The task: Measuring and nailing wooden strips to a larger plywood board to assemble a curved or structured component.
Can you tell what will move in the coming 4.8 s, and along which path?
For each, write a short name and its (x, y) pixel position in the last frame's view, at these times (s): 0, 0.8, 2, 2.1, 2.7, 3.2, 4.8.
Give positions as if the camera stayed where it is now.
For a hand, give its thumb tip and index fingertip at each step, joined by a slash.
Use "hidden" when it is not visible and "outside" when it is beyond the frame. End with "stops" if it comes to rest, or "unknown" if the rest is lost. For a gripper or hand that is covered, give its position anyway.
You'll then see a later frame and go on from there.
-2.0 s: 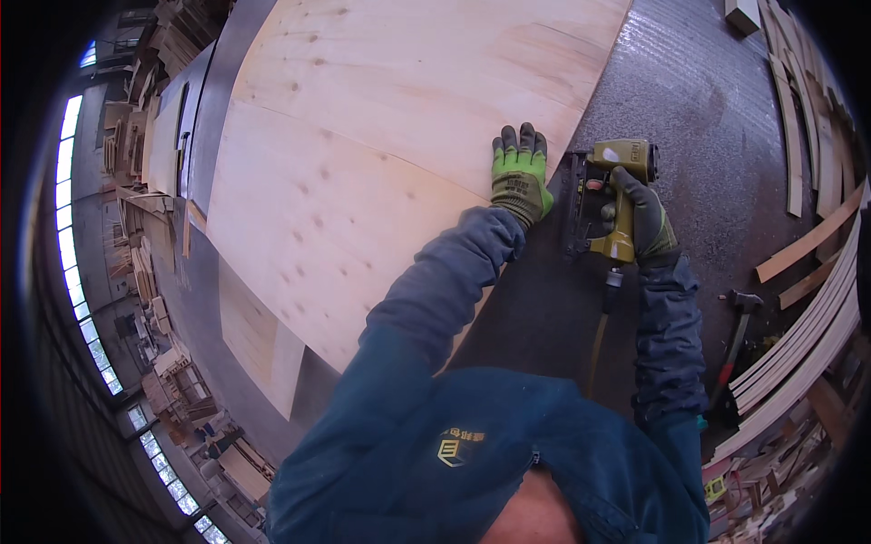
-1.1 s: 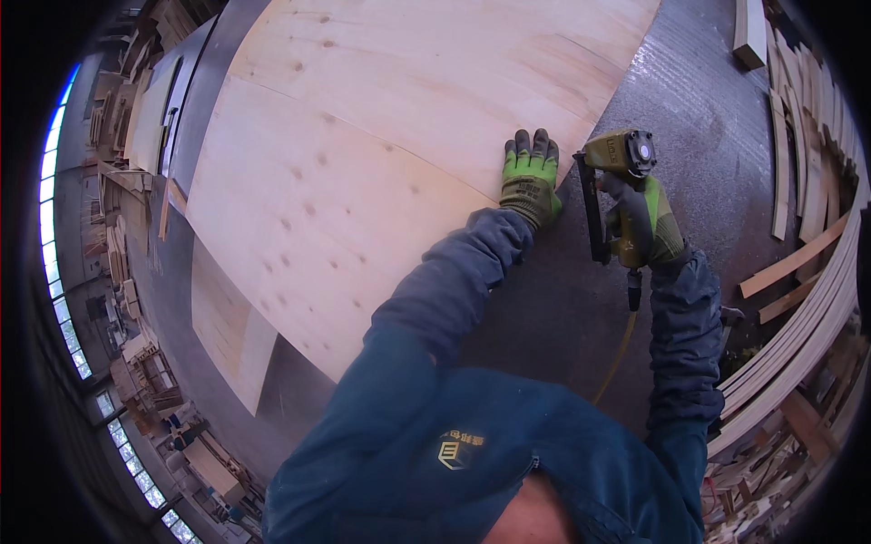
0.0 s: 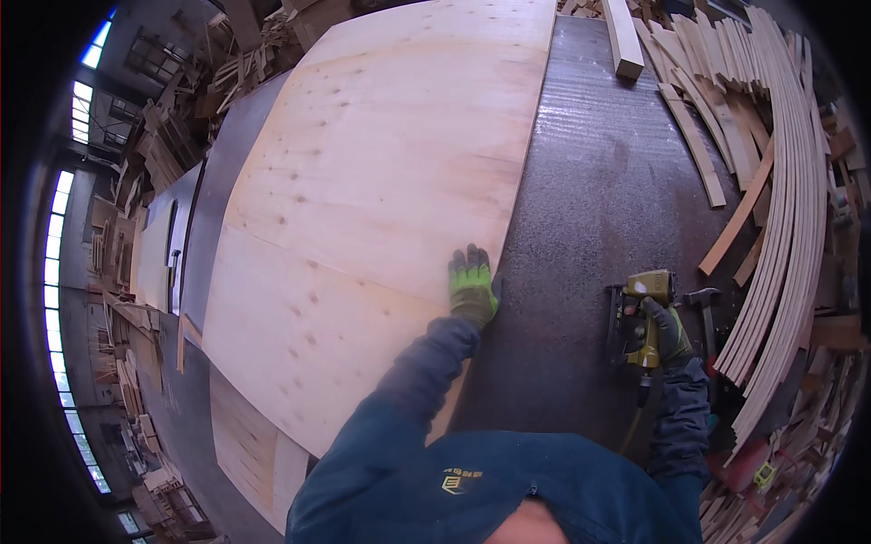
olive-yellow pneumatic nail gun: (642, 310) (637, 221) (634, 211) (632, 209) (641, 217) (568, 223) (660, 43)
left hand: (503, 275)/(485, 250) (541, 157)/(512, 131) (549, 152)/(538, 122) (547, 150)/(537, 121) (507, 169)/(505, 150) (479, 212)/(469, 189) (567, 96)/(555, 80)
right hand: (654, 299)/(643, 295) (647, 204)/(636, 206) (644, 192)/(638, 199) (643, 191)/(636, 199) (648, 198)/(641, 204) (564, 213)/(565, 219) (648, 21)/(646, 25)

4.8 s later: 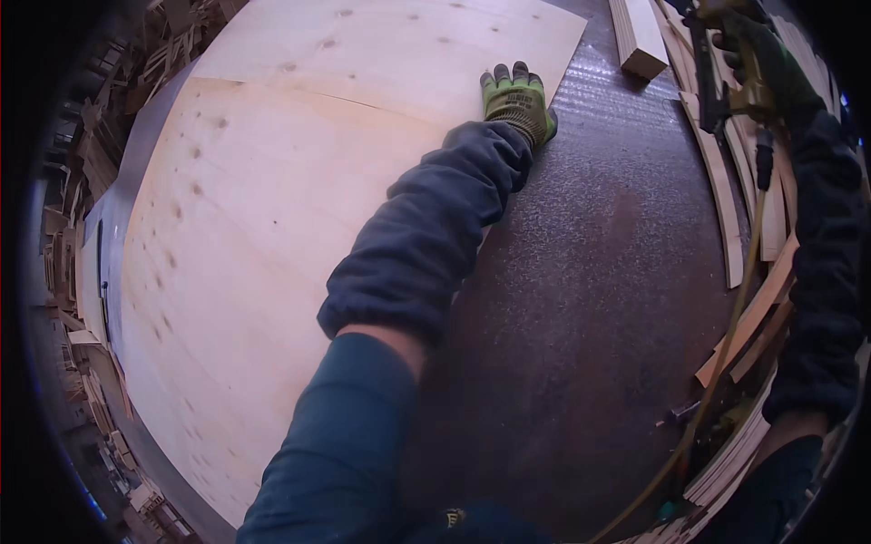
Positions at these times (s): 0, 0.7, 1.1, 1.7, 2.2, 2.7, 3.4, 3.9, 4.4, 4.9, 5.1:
olive-yellow pneumatic nail gun: (735, 54) (638, 67) (636, 58) (635, 41) (638, 40) (632, 42) (587, 115) (472, 336) (423, 442) (405, 490) (388, 510)
left hand: (551, 110)/(531, 76) (573, 106)/(558, 77) (574, 107)/(557, 79) (578, 103)/(563, 78) (578, 103)/(562, 82) (557, 61)/(551, 71) (440, 86)/(456, 86) (234, 385)/(231, 373) (255, 489)/(247, 487) (281, 511)/(270, 511) (282, 512)/(270, 512)
right hand: (726, 13)/(714, 17) (625, 38)/(626, 51) (623, 27)/(630, 39) (625, 14)/(633, 27) (628, 14)/(629, 23) (619, 17)/(628, 25) (574, 98)/(585, 107) (447, 337)/(482, 328) (398, 445)/(426, 426) (378, 490)/(406, 474) (369, 512)/(390, 499)

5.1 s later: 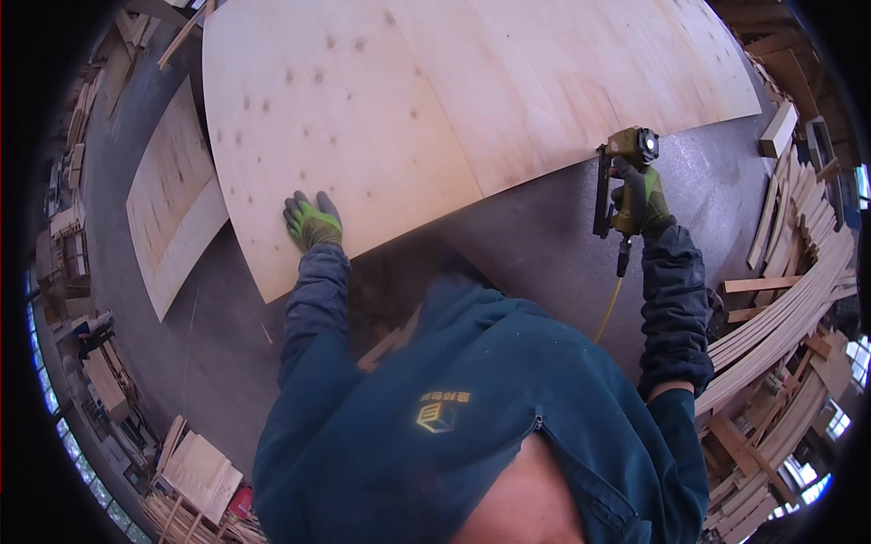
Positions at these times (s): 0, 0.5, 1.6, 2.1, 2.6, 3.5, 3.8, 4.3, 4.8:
olive-yellow pneumatic nail gun: (626, 170) (588, 194) (622, 244) (670, 206) (694, 163) (653, 189) (618, 228) (555, 289) (609, 301)
large plywood panel: (483, 68) (466, 83) (487, 55) (508, 52) (579, 70) (571, 104) stops
left hand: (326, 195)/(301, 193) (288, 230)/(268, 230) (290, 259)/(302, 259) (427, 286)/(428, 299) (475, 274)/(479, 288) (473, 269)/(477, 279) (471, 270)/(474, 275) (428, 248)/(425, 243) (425, 216)/(423, 222)
right hand: (623, 159)/(620, 169) (577, 193)/(577, 201) (608, 255)/(607, 249) (674, 218)/(671, 216) (708, 159)/(704, 157) (653, 197)/(650, 197) (604, 246)/(603, 244) (522, 314)/(526, 304) (573, 337)/(580, 317)

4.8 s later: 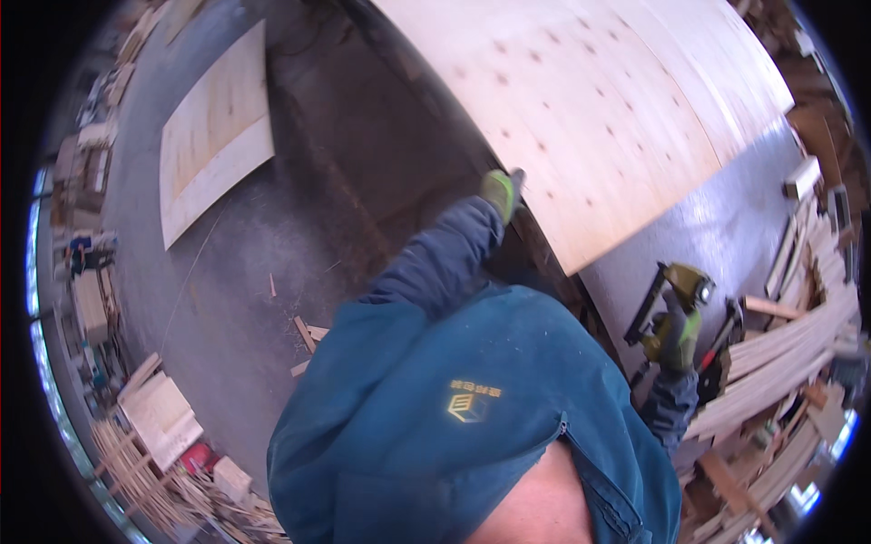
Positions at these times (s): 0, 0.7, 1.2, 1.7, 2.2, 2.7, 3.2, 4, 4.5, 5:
olive-yellow pneumatic nail gun: (674, 302) (613, 108) (589, 101) stops
left hand: (532, 175)/(524, 183) (426, 185)/(427, 189) (309, 114)/(314, 116) (268, 43)/(272, 47) outside outside outside outside outside outside
right hand: (672, 303)/(674, 290) (610, 112)/(621, 80) (377, 61)/(387, 58) outside outside outside outside outside outside outside

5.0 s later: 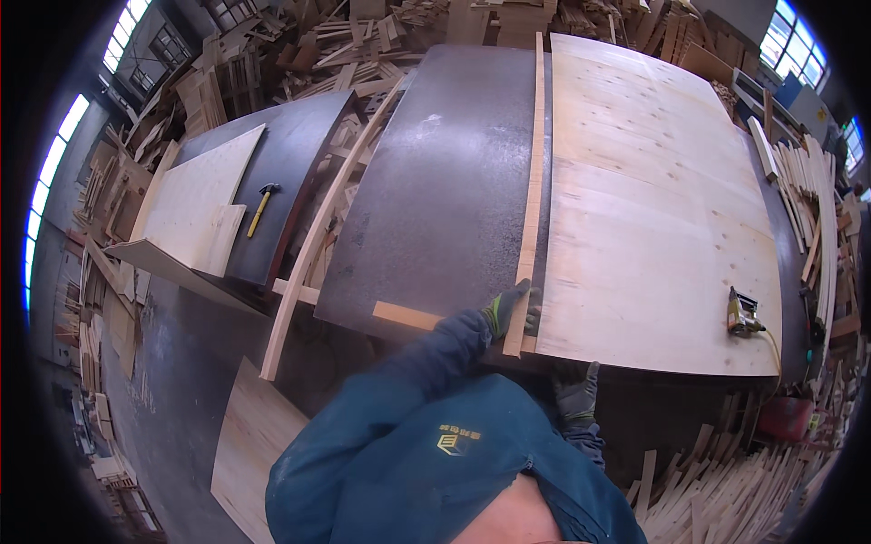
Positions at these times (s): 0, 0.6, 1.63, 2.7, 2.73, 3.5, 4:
large plywood panel: (667, 211) (708, 264) (689, 285) (639, 259) (636, 259) (630, 261) (626, 261)
long thin wooden strip: (535, 184) (472, 207) (521, 173) (557, 221) (559, 225) (558, 237) (555, 237)
left hand: (533, 279)/(544, 293) (375, 357)/(397, 374) (508, 228)/(511, 261) (562, 252)/(571, 272) (561, 251)/(570, 271) (562, 264)/(568, 285) (578, 261)/(581, 282)
right hand: (603, 361)/(579, 355) (583, 356)/(591, 341) (605, 348)/(599, 337) (598, 353)/(590, 341) (597, 351)/(588, 340) unknown

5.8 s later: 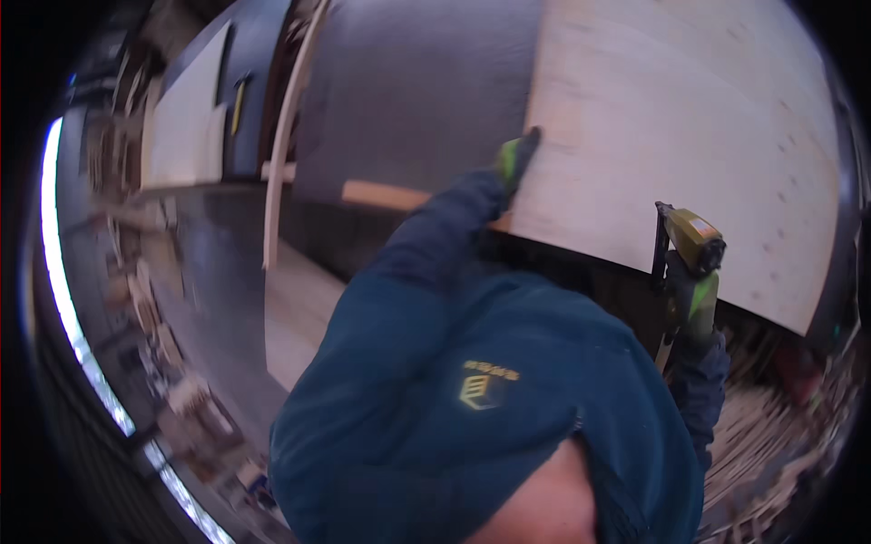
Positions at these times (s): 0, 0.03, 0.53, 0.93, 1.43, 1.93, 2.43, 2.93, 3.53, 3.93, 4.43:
olive-yellow pneumatic nail gun: (687, 256) (674, 254) (607, 256) (618, 260) (624, 256) (655, 253) (740, 156) outside outside outside outside
long thin wooden strip: (535, 75) (533, 75) (554, 62) (567, 51) (569, 47) (528, 11) (528, 11) outside outside stops
left hand: (497, 135)/(510, 154) (497, 132)/(511, 152) (570, 121)/(574, 141) (586, 115)/(592, 142) (587, 114)/(592, 141) (564, 108)/(569, 137) (544, 49)/(514, 68) outside outside stops
right hand: (677, 249)/(679, 240) (660, 255)/(660, 246) (599, 267)/(596, 252) (610, 268)/(608, 260) (614, 271)/(614, 263) (646, 257)/(648, 263) (741, 152)/(738, 165) outside outside outside outside

